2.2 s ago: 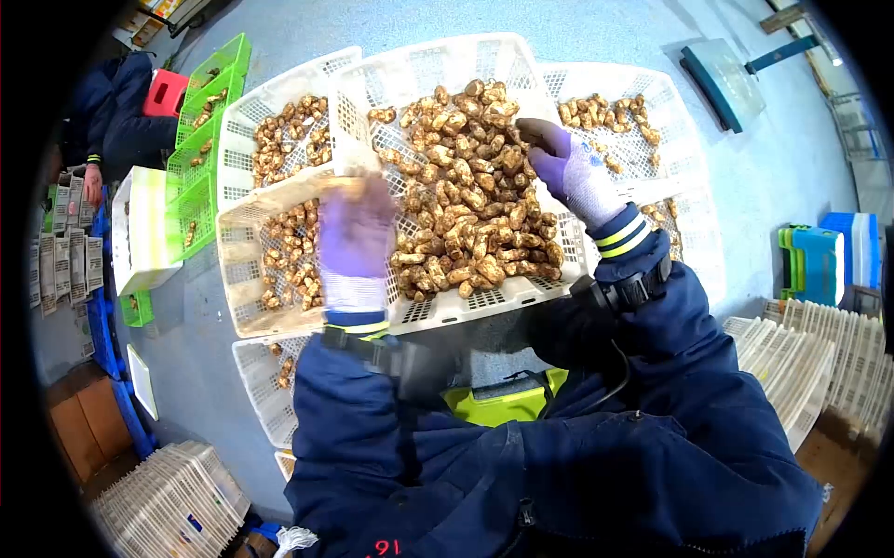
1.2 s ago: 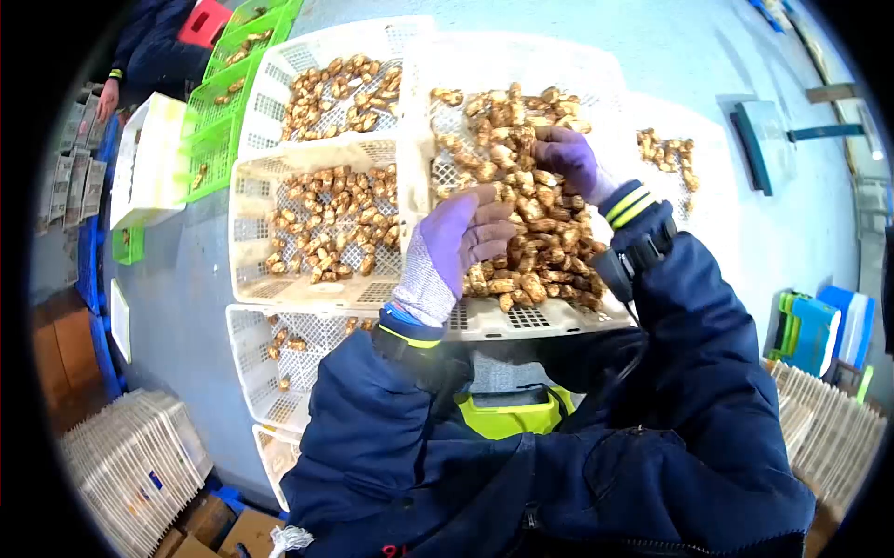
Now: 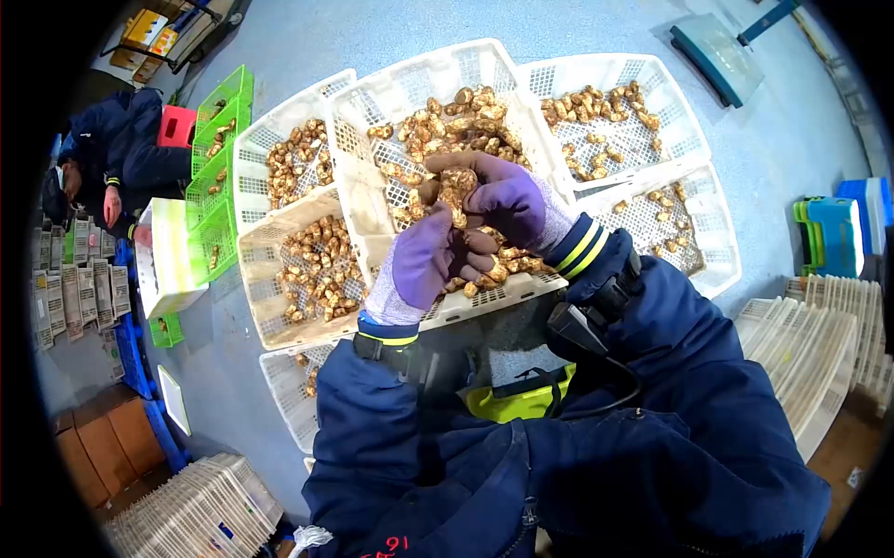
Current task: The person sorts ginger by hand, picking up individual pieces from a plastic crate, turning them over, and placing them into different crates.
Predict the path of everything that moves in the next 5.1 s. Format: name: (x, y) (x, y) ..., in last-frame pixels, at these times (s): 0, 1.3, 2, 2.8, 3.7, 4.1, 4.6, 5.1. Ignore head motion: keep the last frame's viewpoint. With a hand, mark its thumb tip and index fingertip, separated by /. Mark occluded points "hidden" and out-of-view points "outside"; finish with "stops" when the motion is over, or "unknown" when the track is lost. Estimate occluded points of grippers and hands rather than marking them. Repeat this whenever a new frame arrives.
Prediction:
thick mottled ginger piece: (455, 190) (454, 202) (528, 164) hidden hidden hidden hidden hidden
pale oblong ginger piece: hidden hidden hidden hidden (437, 201) (441, 205) (421, 222) (402, 240)
left hand: (434, 201)/(473, 224) (462, 210)/(443, 193) (405, 186)/(420, 178) (336, 199)/(350, 188) (410, 215)/(428, 209) (416, 201)/(436, 198) (389, 203)/(391, 195) (390, 194)/(421, 189)
right hand: (469, 203)/(438, 169) (468, 199)/(453, 193) (554, 125)/(498, 136) (550, 137)/(530, 151) (441, 202)/(425, 166) (450, 205)/(456, 194) (457, 128)/(450, 112) (411, 164)/(397, 158)

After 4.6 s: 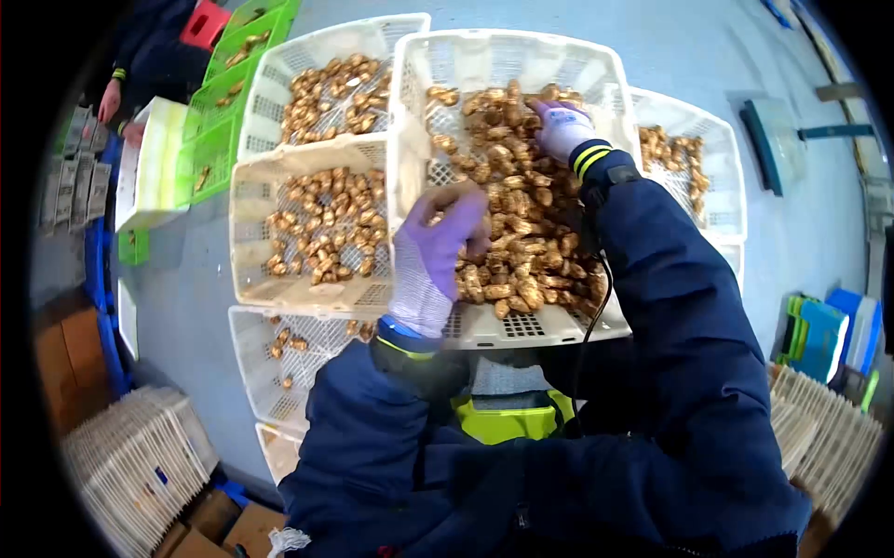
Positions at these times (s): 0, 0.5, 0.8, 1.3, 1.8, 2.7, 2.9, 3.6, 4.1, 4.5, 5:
pale oblong ginger piece: (514, 249) (485, 265) (519, 309) (469, 270) (415, 228) (449, 270) (457, 272) (484, 293) hidden hidden hidden
plump brown ginger piece: hidden (513, 175) (562, 241) (488, 205) (450, 195) hidden hidden hidden hidden hidden hidden
tapered tan ginger piece: hidden hidden hidden hidden hidden (502, 147) (507, 192) (496, 232) hidden hidden hidden
left hand: (479, 208)/(476, 194) (497, 206)/(523, 205) (550, 259)/(557, 256) (479, 219)/(486, 213) (445, 212)/(419, 188) (456, 215)/(474, 204) (435, 199)/(482, 203) (498, 232)/(512, 210) (262, 214)/(244, 203) (397, 199)/(409, 182) (514, 271)/(530, 220)
right hand: (542, 128)/(538, 107) (530, 173)/(501, 152) (568, 259)/(550, 214) (566, 126)/(567, 106) (512, 268)/(490, 244) (525, 153)/(521, 139) (529, 192)/(504, 188) (619, 202)/(608, 176) (571, 189)/(565, 175) (517, 171)/(525, 161) (558, 259)/(527, 301)

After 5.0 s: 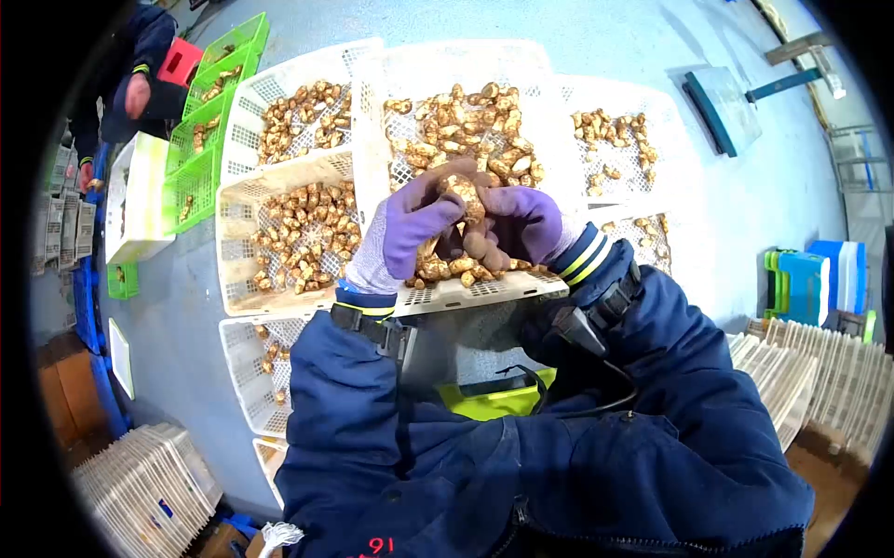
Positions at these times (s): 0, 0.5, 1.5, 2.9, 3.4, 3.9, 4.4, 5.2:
long mottled ginger piece: (465, 198) (464, 181) (419, 271) (391, 235) (455, 256) (434, 252) (406, 250) (405, 218)
long brown ginger piece: hidden hidden (457, 210) (490, 178) (483, 182) (450, 192) hidden hidden
left hand: (451, 198)/(462, 166) (454, 194)/(451, 157) (454, 214)/(462, 225) (375, 181)/(396, 173) (475, 209)/(482, 215) (436, 192)/(446, 191) (415, 197)/(434, 190) (484, 207)/(472, 177)
right hand: (486, 185)/(469, 227) (479, 196)/(473, 208) (479, 207)/(454, 159) (500, 186)/(475, 155) (502, 188)/(487, 170) (490, 183)/(479, 162) (517, 215)/(514, 203) (500, 190)/(490, 168)

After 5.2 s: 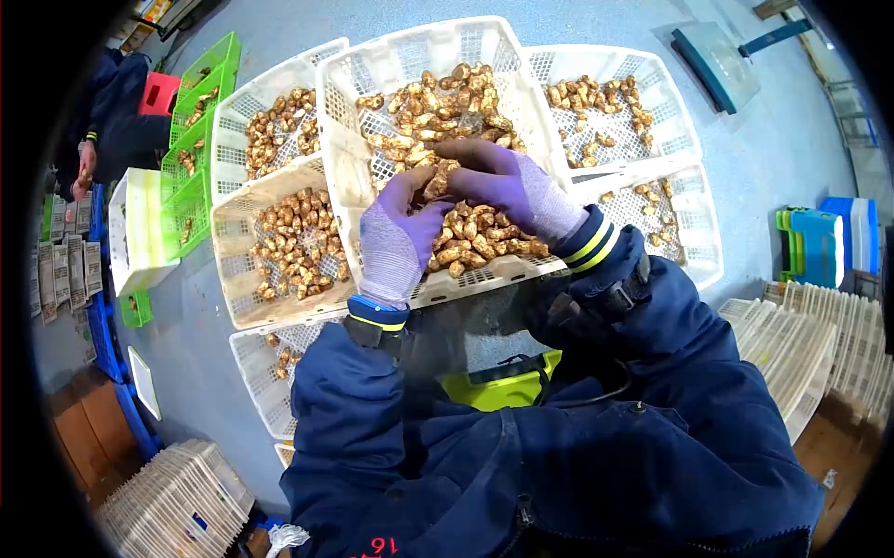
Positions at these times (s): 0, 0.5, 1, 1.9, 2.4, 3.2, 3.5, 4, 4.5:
long mottled ginger piece: (369, 221) (367, 202) (394, 179) (418, 179) hidden hidden hidden hidden hidden
round-headed ginger piece: hidden hidden hidden (458, 183) (451, 167) hidden hidden hidden hidden
left hand: (446, 198)/(432, 168) (345, 179)/(362, 167) (381, 199)/(382, 152) (398, 166)/(426, 147) (361, 182)/(383, 173) (400, 171)/(420, 166) (405, 191)/(408, 177) (388, 183)/(392, 171) (415, 187)/(429, 159)
right hand: (454, 180)/(447, 156) (584, 167)/(566, 151) (497, 204)/(498, 195) (474, 205)/(446, 173) (464, 193)/(444, 150) (485, 183)/(475, 174) (477, 187)/(472, 176) (478, 152)/(480, 140) (467, 181)/(456, 199)

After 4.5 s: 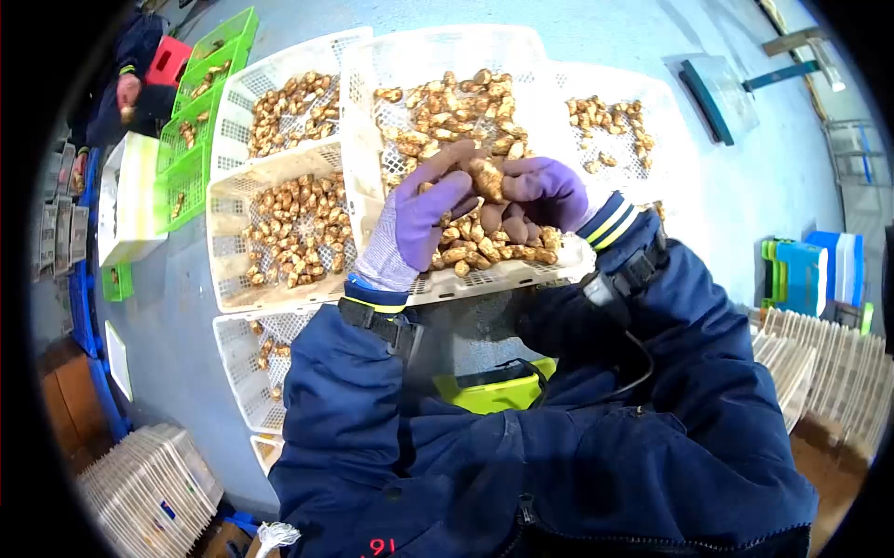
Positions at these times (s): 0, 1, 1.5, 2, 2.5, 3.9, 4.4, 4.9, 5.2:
oval golden ginger piece: (411, 187) (439, 214) (451, 188) (416, 188) (382, 190) (375, 206) (412, 200) (411, 201) (402, 200)
stubby tan ginger piece: (485, 177) (468, 183) (603, 99) (596, 119) hidden hidden hidden hidden hidden
slim brown ginger piece: hidden hidden hidden hidden hidden (389, 192) (432, 185) (430, 188) (421, 185)
white-tipped ginger piece: hidden hidden hidden hidden hidden (458, 174) (496, 165) (503, 173) (506, 154)
left hand: (456, 178)/(467, 153) (452, 178)/(456, 156) (397, 141)/(460, 153) (506, 145)/(512, 140) (376, 153)/(391, 146) (367, 173)/(381, 152) (384, 152)/(435, 147) (382, 153)/(434, 149) (372, 155)/(425, 148)
right hand: (506, 179)/(490, 196) (494, 186)/(486, 155) (621, 107)/(580, 94) (596, 145)/(581, 116) (513, 202)/(497, 189) (476, 173)/(450, 167) (502, 179)/(483, 166) (500, 195)/(479, 154) (520, 171)/(478, 149)

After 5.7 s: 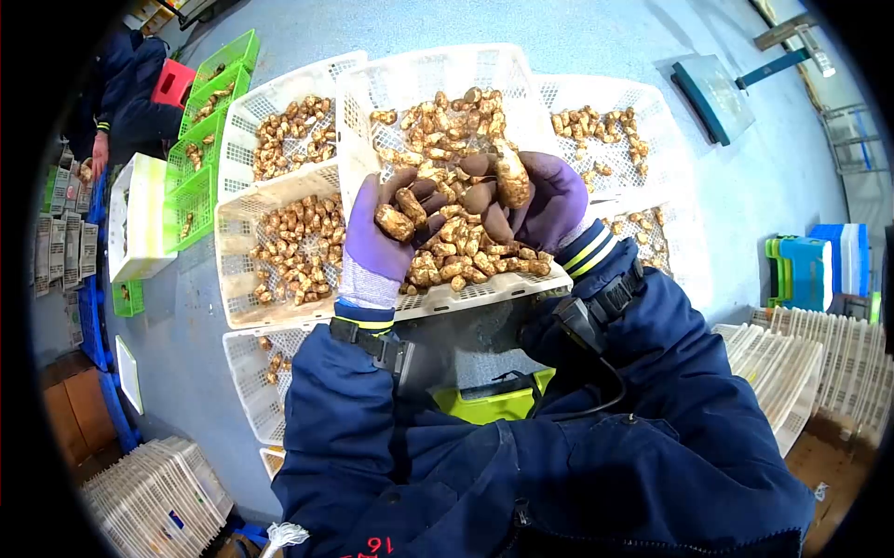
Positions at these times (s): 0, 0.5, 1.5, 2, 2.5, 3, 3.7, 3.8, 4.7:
oval golden ginger piece: (394, 222) (425, 239) hidden hidden hidden hidden hidden hidden hidden
slim brown ginger piece: (411, 206) (442, 230) (394, 228) (403, 230) (413, 248) (437, 208) hidden hidden hidden
white-tipped ginger piece: (511, 176) (388, 171) hidden hidden hidden hidden hidden hidden hidden
left hand: (365, 180)/(412, 174) (391, 197)/(440, 200) (385, 199)/(399, 187) (385, 206)/(406, 200) (411, 218)/(418, 209) (436, 210)/(429, 186) (316, 187)/(353, 177) (314, 189)/(351, 177) (455, 204)/(455, 192)
right hand: (530, 156)/(468, 168) (438, 173)/(431, 134) (473, 201)/(463, 211) (471, 190)/(473, 174) (501, 211)/(499, 203) (451, 220)/(451, 200) (465, 239)/(459, 229) (442, 255)/(445, 247) (487, 197)/(471, 172)

